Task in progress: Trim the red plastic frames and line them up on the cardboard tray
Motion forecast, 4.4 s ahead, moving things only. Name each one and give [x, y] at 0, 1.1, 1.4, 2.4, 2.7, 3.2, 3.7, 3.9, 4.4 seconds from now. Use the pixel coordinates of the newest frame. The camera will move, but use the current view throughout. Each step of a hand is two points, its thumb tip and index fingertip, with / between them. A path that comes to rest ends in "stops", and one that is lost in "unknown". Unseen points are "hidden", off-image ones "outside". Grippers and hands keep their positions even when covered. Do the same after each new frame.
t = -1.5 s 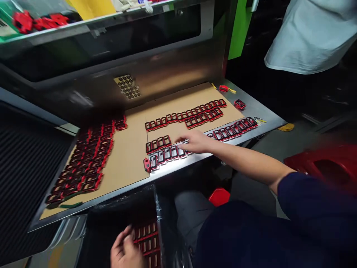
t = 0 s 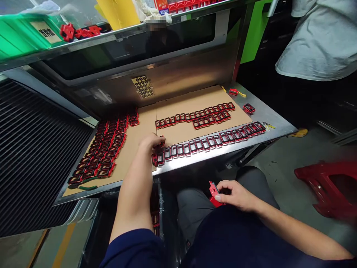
red and black plastic frame: [215, 191] [216, 189] [216, 190] [226, 181] [238, 157] [253, 171] [255, 172] [253, 172] [247, 169]
red and black plastic frame: [161, 141] hidden hidden hidden [152, 159] stops
left hand: [165, 141]/[161, 142] [152, 154]/[152, 152] [157, 165]/[157, 153] unknown
right hand: [214, 198]/[216, 198] [216, 196]/[217, 197] [216, 197]/[217, 198] [226, 192]/[225, 186] [234, 170]/[236, 163] [249, 178]/[251, 178] [251, 178]/[251, 179] [250, 177]/[250, 179] [242, 176]/[244, 175]

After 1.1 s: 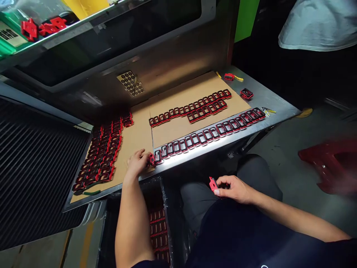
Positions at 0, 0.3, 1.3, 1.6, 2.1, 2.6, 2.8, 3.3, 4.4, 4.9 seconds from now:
red and black plastic frame: [215, 185] [215, 185] [224, 176] [235, 151] [252, 164] [254, 164] [252, 164] [245, 162] [221, 183] [218, 191]
red and black plastic frame: [152, 159] [151, 157] hidden hidden hidden hidden hidden hidden [210, 194] [210, 205]
left hand: [147, 155]/[148, 152] [154, 165]/[153, 153] unknown
right hand: [214, 193]/[216, 192] [214, 193]/[216, 192] [224, 188]/[223, 181] [231, 165]/[233, 157] [248, 172]/[250, 170] [250, 171]/[251, 171] [249, 171]/[249, 171] [240, 170]/[243, 168] [224, 179]/[217, 176] [222, 183]/[219, 188]

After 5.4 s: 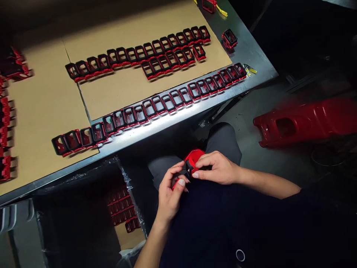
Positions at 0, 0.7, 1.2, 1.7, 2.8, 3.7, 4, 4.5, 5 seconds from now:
red and black plastic frame: [191, 167] [188, 173] [189, 174] [192, 177] [192, 179] [187, 172] [183, 178] [182, 181] [185, 181]
red and black plastic frame: [176, 182] [182, 184] [182, 184] [185, 188] [183, 189] [176, 189] [175, 186] [174, 196] [178, 193]
left hand: [189, 181]/[186, 169] [196, 183]/[182, 161] [195, 183]/[183, 162] [193, 185]/[187, 164] [196, 190]/[184, 163] [185, 187]/[185, 168] [187, 187]/[182, 165] [192, 195]/[174, 172] [196, 190]/[175, 175]
right hand: [193, 175]/[192, 177] [199, 172]/[192, 171] [197, 177]/[192, 176] [194, 177]/[191, 174] [194, 173]/[196, 178] [192, 181]/[189, 178] [191, 181]/[187, 182] [192, 170]/[189, 168] [190, 180]/[186, 175]

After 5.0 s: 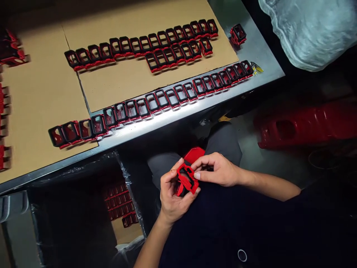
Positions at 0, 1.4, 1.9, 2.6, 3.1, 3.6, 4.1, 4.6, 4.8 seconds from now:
red and black plastic frame: [187, 178] [185, 185] [147, 207] [178, 184] [186, 179] [166, 196] [99, 244] [109, 238] [99, 247]
red and black plastic frame: [180, 190] [177, 195] [140, 222] [173, 195] [170, 197] hidden hidden hidden hidden
left hand: [198, 188]/[178, 172] [196, 190]/[178, 182] [166, 214]/[133, 204] [185, 189]/[165, 166] [190, 188]/[156, 173] [167, 204]/[157, 183] [103, 235]/[105, 237] [106, 234]/[105, 237] [85, 239]/[91, 237]
right hand: [193, 177]/[189, 173] [183, 184]/[192, 185] [166, 176]/[175, 182] [181, 188]/[178, 174] [195, 179]/[184, 175] [165, 200]/[167, 191] [155, 193]/[166, 184] [147, 198]/[162, 188] [150, 199]/[163, 188]

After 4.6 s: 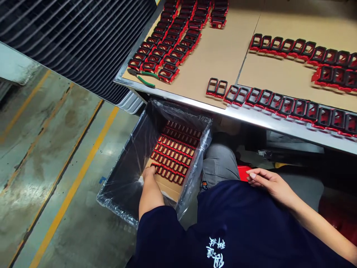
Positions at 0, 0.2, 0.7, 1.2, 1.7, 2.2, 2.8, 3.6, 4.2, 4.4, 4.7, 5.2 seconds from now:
red and black plastic frame: hidden hidden [323, 174] [340, 186] [334, 187] [342, 195] [324, 193] [341, 194] [348, 205] [348, 206] [343, 197] [328, 190]
left hand: [156, 163]/[152, 164] [155, 155]/[155, 156] [320, 164]/[316, 159] [346, 209]/[344, 168] [336, 205]/[340, 172] [321, 206]/[356, 174] [341, 212]/[308, 177] [315, 199]/[347, 171] [340, 218]/outside [333, 216]/outside [320, 206]/[322, 173] [343, 199]/[312, 180]
right hand: [250, 174]/[246, 176] [254, 177]/[248, 176] [347, 191]/[314, 184] [345, 203]/[335, 200] [340, 204]/[331, 202] [356, 198]/[329, 190] [338, 204]/[331, 202] outside/[333, 187] [356, 204]/[318, 194] outside/[318, 192] [350, 208]/[337, 200] [343, 206]/[339, 199]

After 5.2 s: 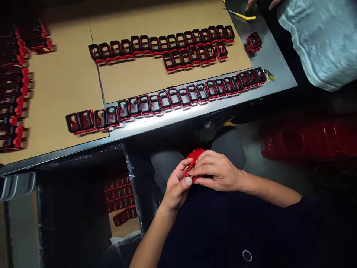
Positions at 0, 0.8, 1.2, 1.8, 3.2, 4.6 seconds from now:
red and black plastic frame: [190, 171] [188, 174] [191, 177] [199, 176] [201, 182] [206, 185]
left hand: [191, 179]/[193, 161] [184, 184]/[189, 165] [180, 166]/[199, 176] [203, 186]/[194, 162] [206, 193]/[197, 165] [206, 194]/[204, 168]
right hand: [196, 181]/[193, 177] [195, 180]/[202, 178] [197, 176]/[197, 173] [199, 175]/[203, 173] [201, 182]/[201, 185] [205, 186]/[203, 187]

